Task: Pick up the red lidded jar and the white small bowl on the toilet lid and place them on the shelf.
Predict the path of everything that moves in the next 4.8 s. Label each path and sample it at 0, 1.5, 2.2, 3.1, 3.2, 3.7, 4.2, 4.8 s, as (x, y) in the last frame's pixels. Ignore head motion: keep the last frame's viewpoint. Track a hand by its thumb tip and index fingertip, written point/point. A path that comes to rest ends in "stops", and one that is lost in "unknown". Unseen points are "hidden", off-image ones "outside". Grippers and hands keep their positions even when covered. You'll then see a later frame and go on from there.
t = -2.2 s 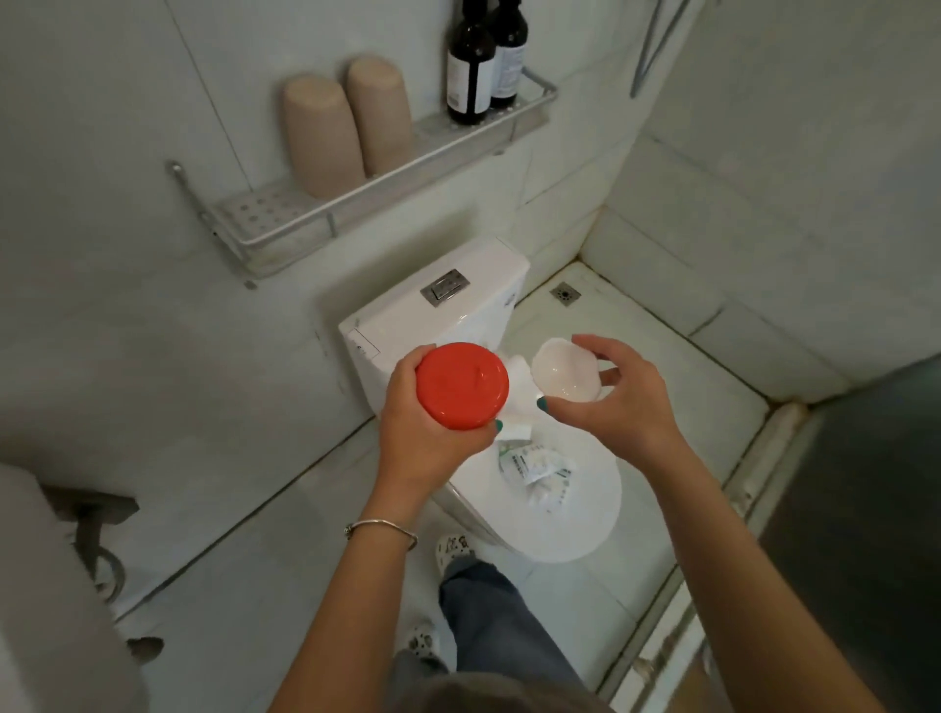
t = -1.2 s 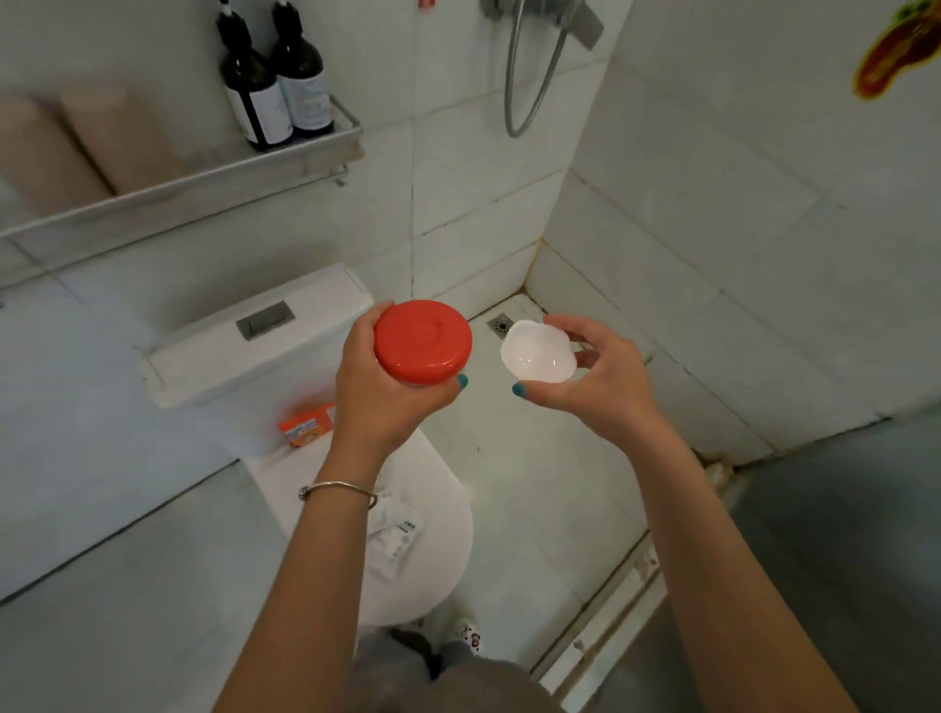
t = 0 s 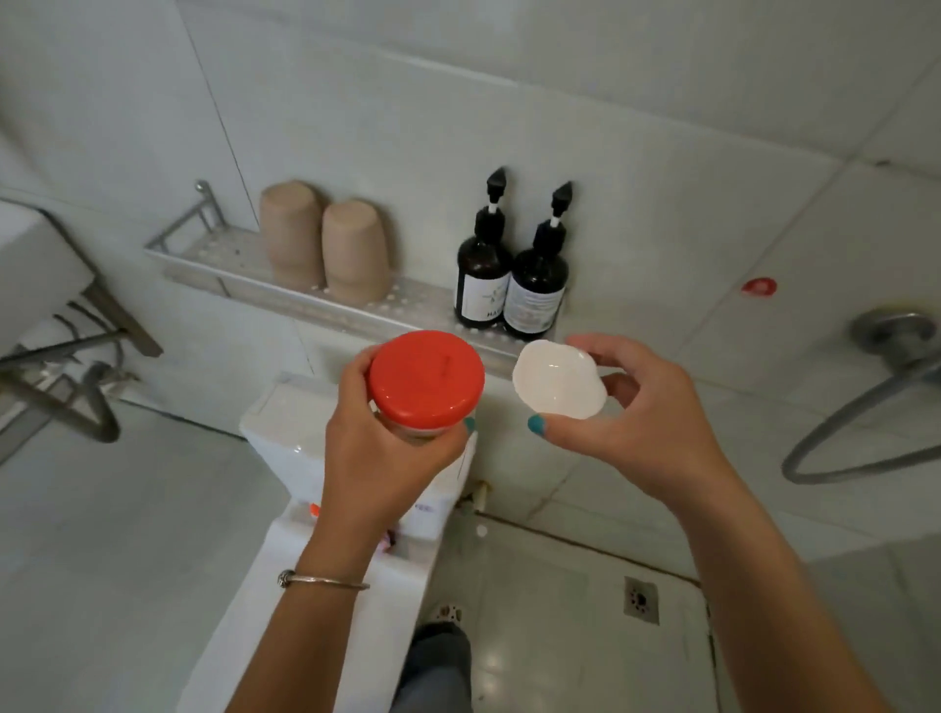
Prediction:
red-lidded jar: (425, 385) (419, 274) (416, 247) stops
small white bowl: (559, 379) (478, 282) (419, 273) (414, 256) (413, 252) (415, 241) stops
left hand: (474, 426)/(399, 349) (447, 294)/(385, 250) (358, 265)/(362, 249) (389, 255)/(389, 243) (393, 261)/(390, 243) (403, 265)/(393, 237) (338, 249)/(267, 179) (306, 255)/(276, 184)
right hand: (533, 426)/(564, 345) (474, 325)/(479, 265) (390, 309)/(432, 243) (398, 282)/(441, 242) (405, 282)/(446, 244) (413, 264)/(439, 243) (348, 273)/(379, 232) (332, 248)/(378, 220)

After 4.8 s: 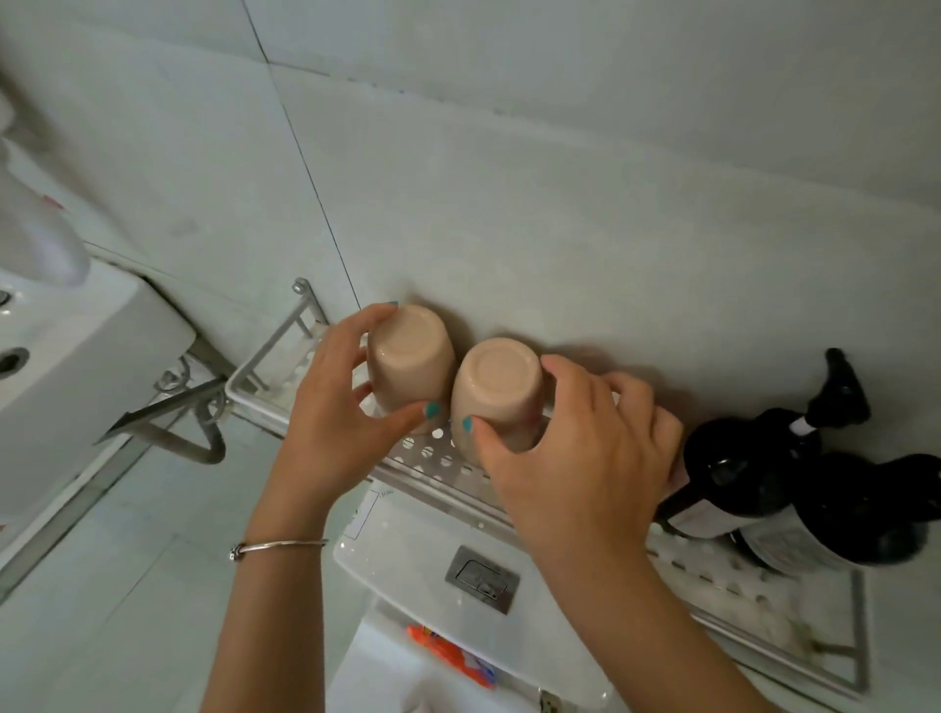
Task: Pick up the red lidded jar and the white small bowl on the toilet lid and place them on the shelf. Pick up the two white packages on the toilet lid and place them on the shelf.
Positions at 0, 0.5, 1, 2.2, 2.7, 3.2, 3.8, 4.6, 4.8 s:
left hand: (432, 411)/(397, 313) (449, 421)/(390, 297) (485, 511)/(394, 430) outside outside outside outside unknown
right hand: (476, 423)/(546, 375) (481, 421)/(562, 367) (473, 642)/(523, 518) outside outside outside outside unknown

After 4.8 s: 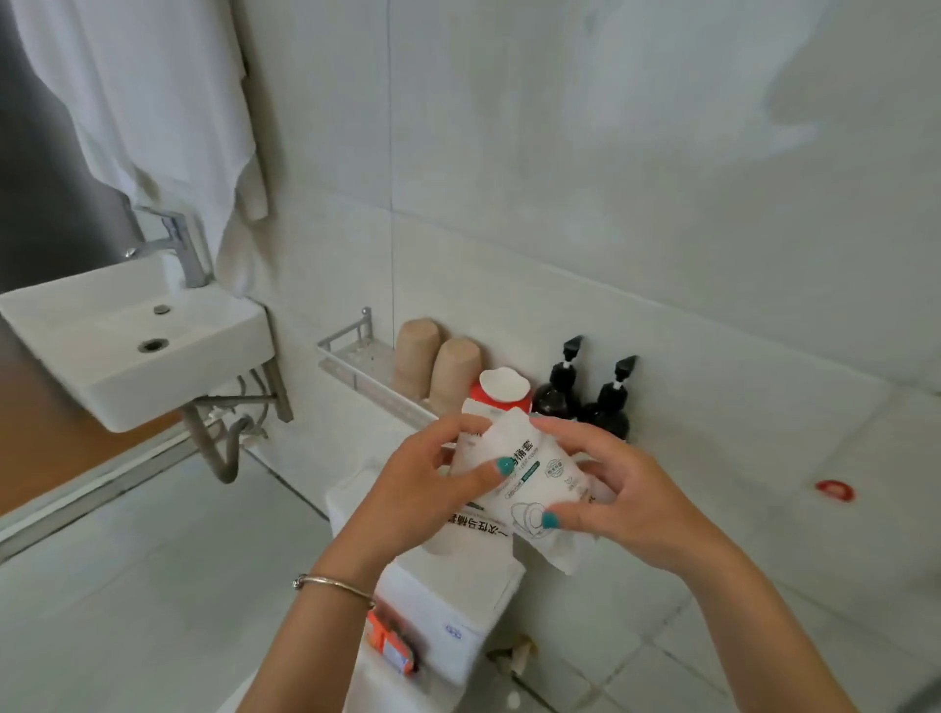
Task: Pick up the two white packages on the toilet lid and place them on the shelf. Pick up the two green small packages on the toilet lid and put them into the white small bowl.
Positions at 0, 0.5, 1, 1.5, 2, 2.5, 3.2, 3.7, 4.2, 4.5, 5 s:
white printed package: (535, 485) (583, 411) (569, 454) (569, 459) (567, 454) stops
white printed package: (473, 515) (529, 421) (480, 411) (498, 443) (545, 449) (570, 429) (555, 462) stops
left hand: (508, 461)/(500, 435) (546, 395)/(540, 382) (485, 398)/(489, 380) (495, 430)/(494, 409) (539, 446)/(528, 422) (529, 413)/(533, 390) (515, 445)/(518, 427) (517, 472)/(509, 422) (451, 642)/(435, 596) outside outside
right hand: (543, 522)/(529, 427) (608, 431)/(626, 399) (584, 466)/(591, 440) (596, 470)/(619, 441) (545, 477)/(567, 442) (595, 451)/(601, 424) (587, 478)/(587, 465) (587, 501)/(624, 476) (496, 658)/(497, 636) outside outside

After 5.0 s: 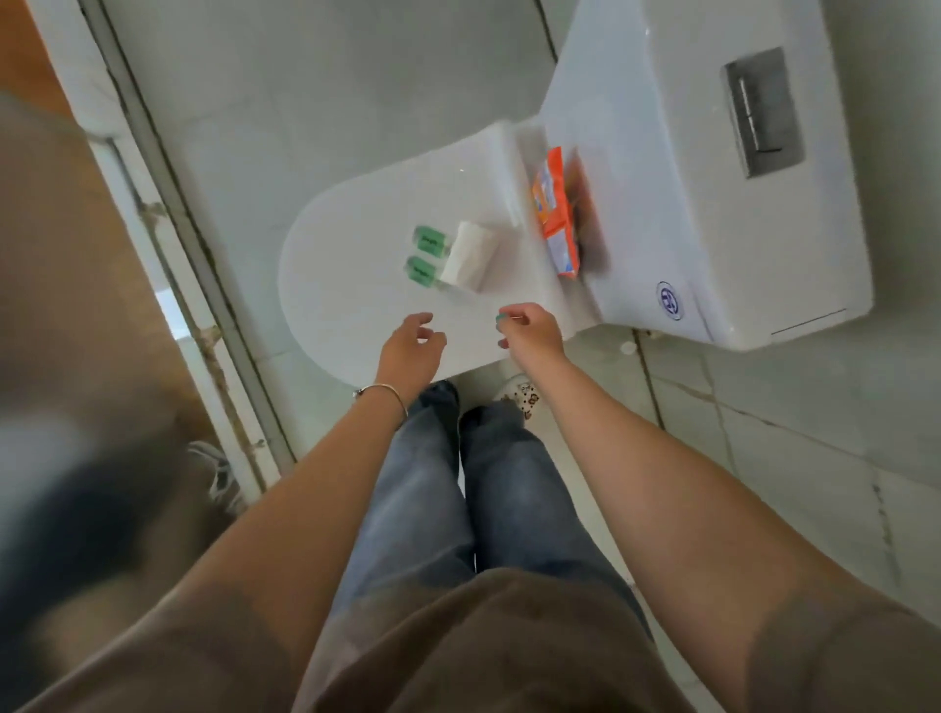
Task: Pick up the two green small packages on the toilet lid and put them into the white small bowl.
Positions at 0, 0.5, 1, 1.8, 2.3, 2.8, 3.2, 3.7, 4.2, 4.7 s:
small green packet: (429, 240) (429, 240) (427, 265) (409, 287) (402, 292) (385, 291) (345, 153) hidden hidden hidden
small green packet: (421, 271) (421, 271) (424, 275) (415, 300) (422, 309) (419, 300) (395, 176) hidden hidden hidden
toilet paper roll: (469, 256) (463, 249) (455, 254) (458, 267) (448, 266) (448, 266) (448, 266) (448, 266) hidden hidden
left hand: (438, 335)/(431, 318) (425, 278)/(407, 222) (430, 277)/(425, 248) (415, 292)/(396, 287) (416, 296)/(403, 308) (411, 297)/(408, 294) (357, 174)/(394, 167) unknown
right hand: (503, 319)/(499, 314) (446, 273)/(485, 230) (451, 282)/(483, 227) (454, 293)/(495, 244) (424, 321)/(435, 299) (422, 309)/(422, 278) (414, 206)/(424, 130) unknown

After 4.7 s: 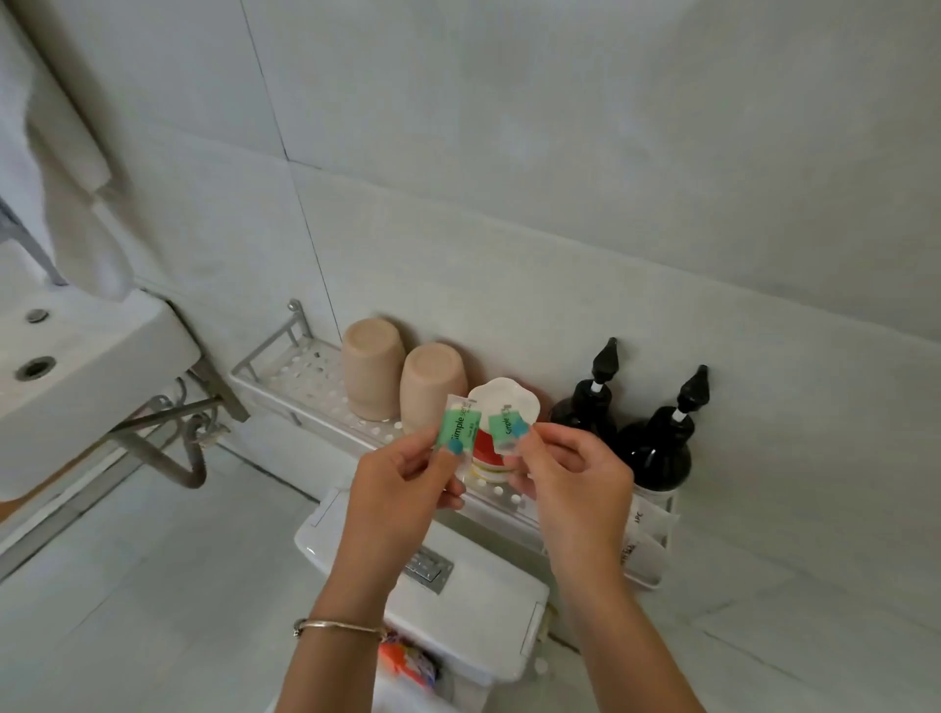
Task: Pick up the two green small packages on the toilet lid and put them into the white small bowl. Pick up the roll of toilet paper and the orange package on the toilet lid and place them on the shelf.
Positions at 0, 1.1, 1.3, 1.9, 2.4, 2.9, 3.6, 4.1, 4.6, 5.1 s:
small green packet: (459, 428) (490, 411) (487, 413) (474, 431) hidden hidden hidden hidden hidden hidden
orange package: (407, 659) (407, 659) (407, 659) (407, 659) (407, 659) (390, 654) (392, 647) outside outside outside
left hand: (450, 449)/(465, 428) (479, 417)/(461, 408) (477, 421)/(462, 414) (434, 534)/(432, 511) outside outside outside outside outside outside
right hand: (519, 434)/(530, 425) (544, 447)/(553, 455) (532, 444)/(545, 456) (448, 557)/(466, 543) outside (394, 698)/(402, 658) (395, 673)/(397, 668) outside outside outside

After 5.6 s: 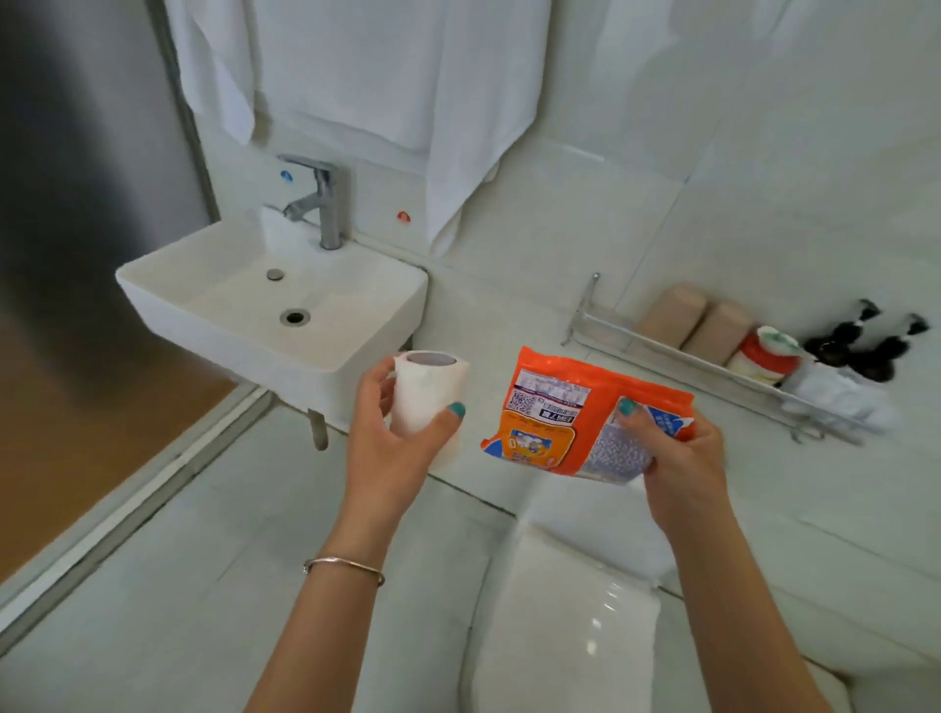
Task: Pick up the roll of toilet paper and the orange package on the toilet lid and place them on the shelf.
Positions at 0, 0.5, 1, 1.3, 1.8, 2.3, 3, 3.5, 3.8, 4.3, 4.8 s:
toilet paper roll: (428, 401) (549, 301) (640, 275) (643, 281) (646, 293) (658, 304) (662, 278) (645, 276) (636, 275) (625, 291) (616, 293)
orange package: (591, 419) (655, 334) (716, 292) (708, 302) (704, 337) (721, 347) (738, 348) stops
left hand: (461, 410)/(406, 357) (570, 315)/(546, 267) (656, 283)/(638, 249) (659, 289)/(645, 258) (661, 298)/(645, 269) (675, 307)/(661, 280) (670, 288)/(670, 254) (643, 288)/(645, 261) (620, 296)/(619, 257) (594, 293)/(593, 268) (592, 301)/(591, 279)
right hand: (627, 415)/(622, 399) (686, 318)/(684, 328) (741, 269)/(743, 287) (732, 280)/(732, 294) (730, 337)/(753, 328) (754, 342)/(791, 342) (654, 288)/(692, 268) (634, 293)/(668, 267) (626, 282)/(658, 267) (613, 295)/(641, 284) (601, 298)/(632, 293)

